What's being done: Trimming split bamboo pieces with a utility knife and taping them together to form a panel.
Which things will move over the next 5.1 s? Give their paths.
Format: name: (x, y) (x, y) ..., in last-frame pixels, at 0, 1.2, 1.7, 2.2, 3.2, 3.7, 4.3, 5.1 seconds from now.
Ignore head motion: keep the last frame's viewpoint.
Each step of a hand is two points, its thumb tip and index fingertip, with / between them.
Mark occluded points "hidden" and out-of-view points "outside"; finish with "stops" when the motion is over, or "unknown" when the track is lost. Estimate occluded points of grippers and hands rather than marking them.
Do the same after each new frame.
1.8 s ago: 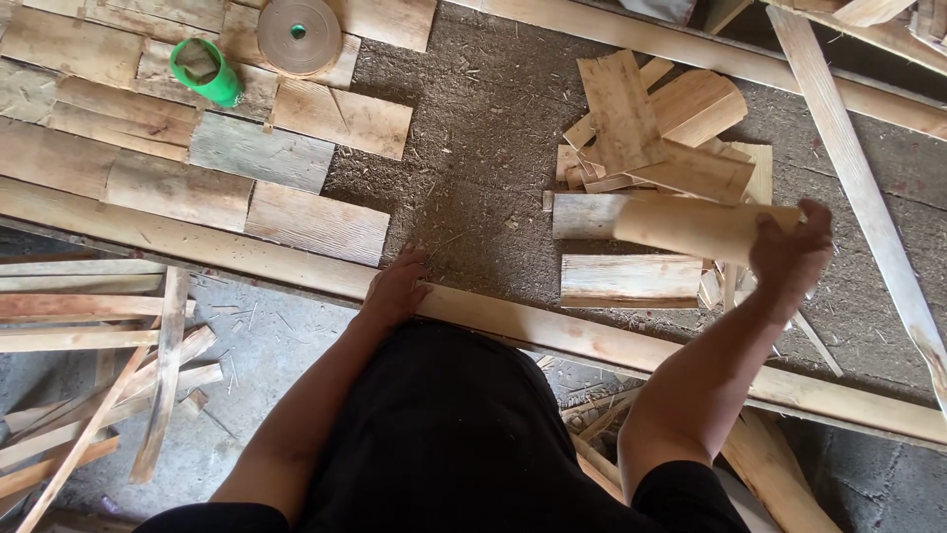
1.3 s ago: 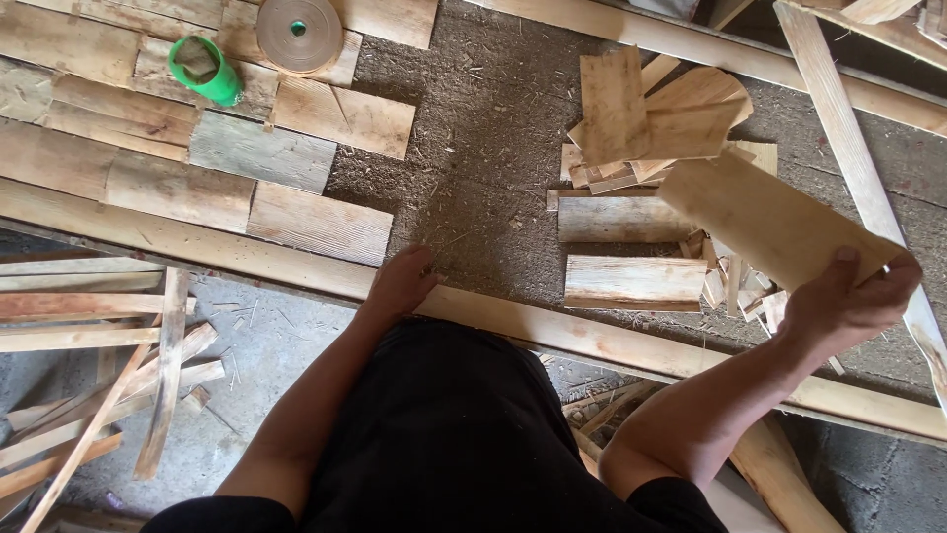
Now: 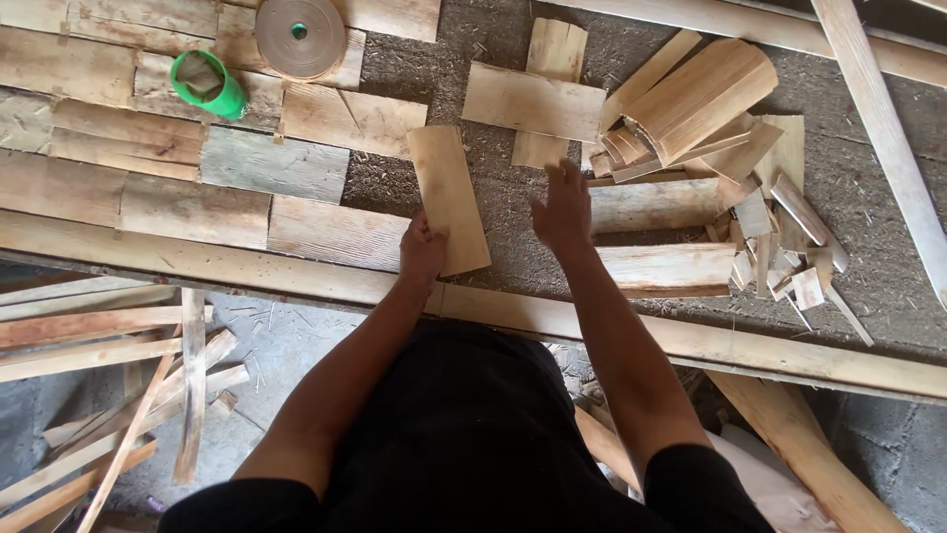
tan rectangular bamboo piece with split end: (448, 200) (430, 213) (434, 210) (441, 212) (479, 173) (478, 174) (489, 177) (492, 174)
red utility knife: (675, 260) (675, 260) (675, 260) (675, 260) (675, 260) (675, 260) (638, 235) (491, 136)
whitish weathered bamboo piece: (666, 268) (666, 268) (666, 268) (666, 268) (658, 258) (732, 149) stops
thin tan bamboo piece: (533, 101) (516, 109) (510, 102) (553, 99) hidden hidden hidden hidden
thin tan bamboo piece: (553, 67) (553, 67) (543, 65) (597, 48) (677, 76) stops
left hand: (446, 229)/(442, 212) (424, 241)/(419, 222) (425, 238)/(418, 218) (431, 237)/(427, 218) (470, 217)/(450, 175) (461, 223)/(456, 181) (480, 230)/(480, 186) (479, 239)/(484, 187)
right hand: (531, 203)/(547, 167) (538, 140)/(560, 79) (534, 152)/(579, 102) (595, 129)/(613, 133) (702, 265)/(728, 281) (715, 240)/(718, 234) (636, 246)/(640, 236) (490, 174)/(497, 120)

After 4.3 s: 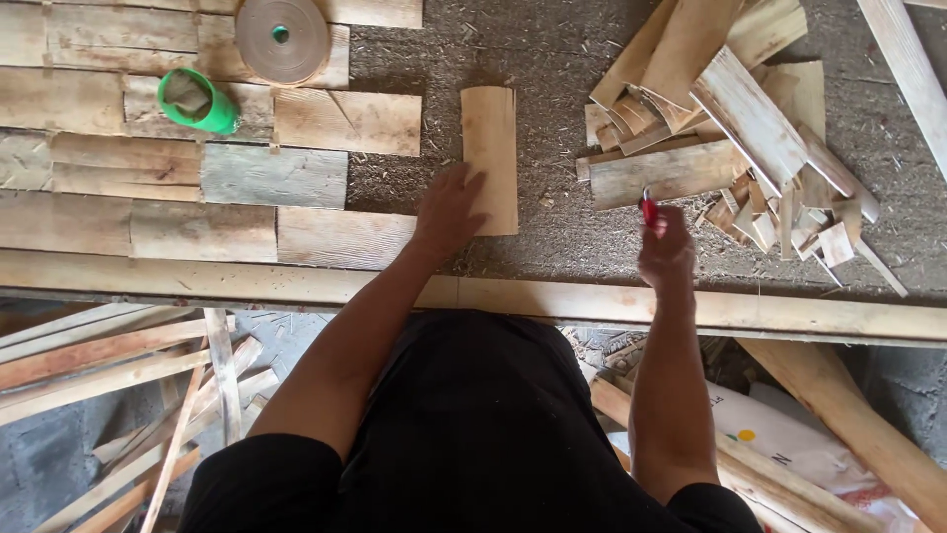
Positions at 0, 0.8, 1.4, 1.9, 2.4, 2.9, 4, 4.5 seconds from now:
red utility knife: (650, 212) (491, 119) (484, 116) (484, 116) (480, 114) (482, 117) (490, 181) (494, 205)
right hand: (647, 223)/(651, 212) (491, 158)/(495, 100) (483, 159)/(487, 96) (483, 163)/(487, 99) (474, 154)/(485, 95) (483, 154)/(487, 97) (489, 225)/(496, 165) (497, 241)/(500, 190)

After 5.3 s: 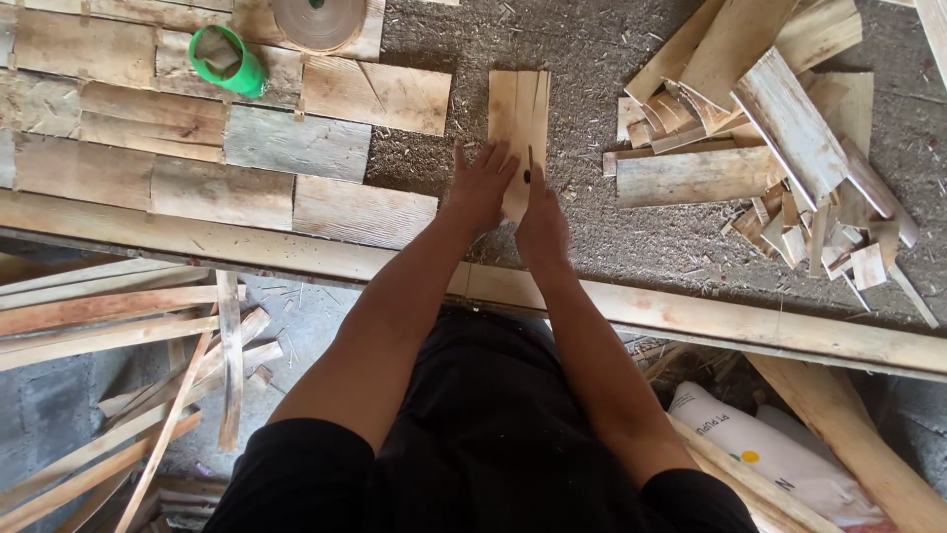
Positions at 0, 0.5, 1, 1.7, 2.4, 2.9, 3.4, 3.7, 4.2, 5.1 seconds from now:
red utility knife: (530, 178) (527, 173) (521, 172) (523, 216) (523, 256) (519, 226) (495, 184) (494, 180) (493, 172) (495, 258)
left hand: (499, 213)/(516, 155) (495, 214)/(514, 157) (491, 216)/(509, 159) (494, 217)/(510, 158) (494, 220)/(511, 156) (489, 191)/(510, 138) (482, 203)/(504, 120) (485, 202)/(502, 114) (486, 189)/(502, 117) (487, 182)/(501, 124)
right hand: (529, 216)/(538, 161) (532, 212)/(536, 158) (522, 208)/(525, 156) (529, 247)/(527, 203) (517, 298)/(528, 248) (524, 247)/(528, 213) (503, 220)/(506, 169) (499, 222)/(507, 166) (496, 212)/(500, 157) (503, 295)/(501, 249)

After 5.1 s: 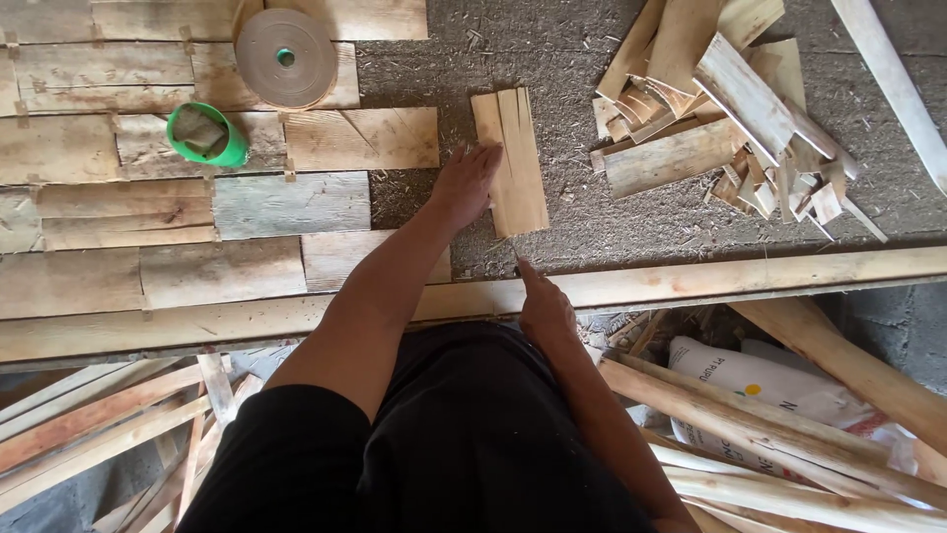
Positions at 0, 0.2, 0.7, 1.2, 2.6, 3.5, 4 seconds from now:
red utility knife: (519, 269) (534, 274) (584, 265) (561, 237) (503, 123) (506, 141) (516, 183)
left hand: (491, 200)/(497, 143) (494, 200)/(500, 151) (526, 217)/(517, 165) (517, 216)/(504, 163) (509, 227)/(499, 158) stops
right hand: (535, 303)/(523, 260) (553, 303)/(538, 264) (584, 282)/(591, 254) (568, 258)/(568, 223) (514, 154)/(512, 105) (523, 174)/(510, 125) (531, 217)/(521, 170)

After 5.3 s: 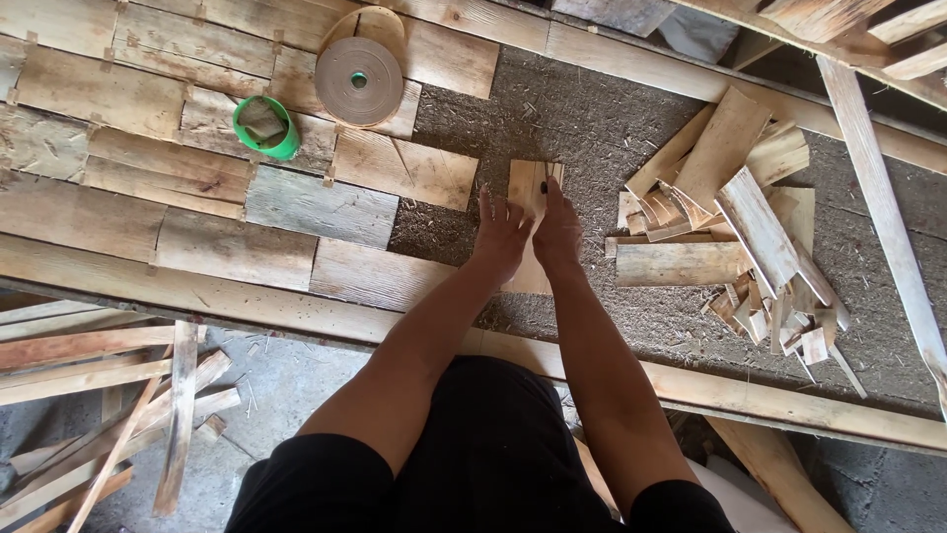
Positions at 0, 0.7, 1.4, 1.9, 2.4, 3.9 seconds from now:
red utility knife: (545, 188) (541, 198) (543, 225) (617, 280) (592, 279) (553, 248)
left hand: (516, 245)/(530, 213) (517, 241)/(530, 213) (512, 244)/(527, 214) (510, 266)/(531, 215) (519, 262)/(535, 233) (512, 273)/(531, 235)
right hand: (544, 220)/(552, 178) (546, 236)/(549, 187) (550, 250)/(547, 216) (613, 321)/(625, 272) (594, 311)/(602, 271) (557, 269)/(557, 240)

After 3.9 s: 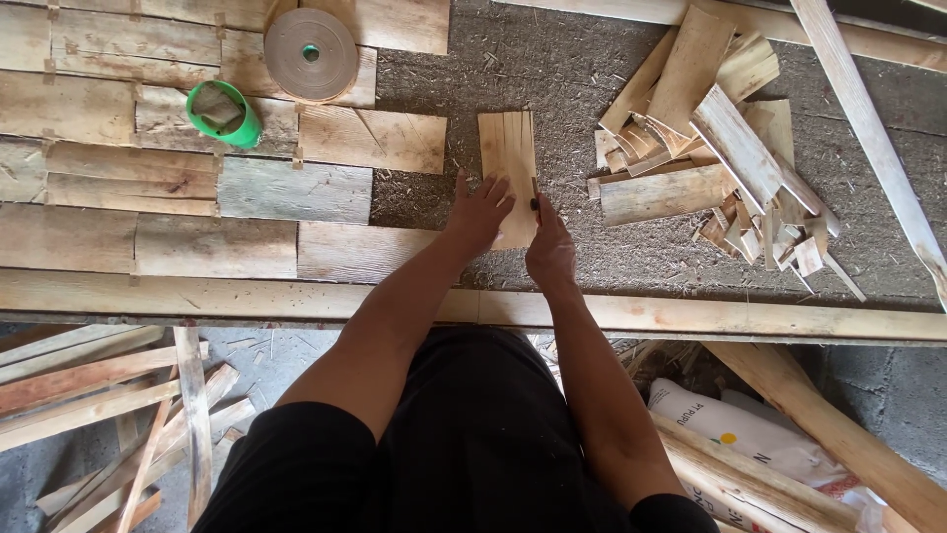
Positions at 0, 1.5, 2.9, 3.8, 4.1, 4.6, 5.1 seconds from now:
tan rectangular bamboo piece with split end: (509, 179) (509, 179) (509, 179) (529, 172) (516, 166) (482, 171) (501, 109)
red utility knife: (536, 204) (537, 197) (612, 243) stops
left hand: (498, 236)/(512, 194) (493, 223)/(514, 196) (493, 249)/(490, 246) (515, 234)/(509, 235) (477, 214)/(473, 216) (406, 169)/(401, 164) (412, 99)/(420, 94)
right hand: (542, 224)/(538, 195) (541, 219)/(545, 185) (540, 265)/(545, 228) (554, 265)/(544, 233) (557, 248)/(555, 211) (542, 174)/(541, 156) (564, 115)/(563, 117)

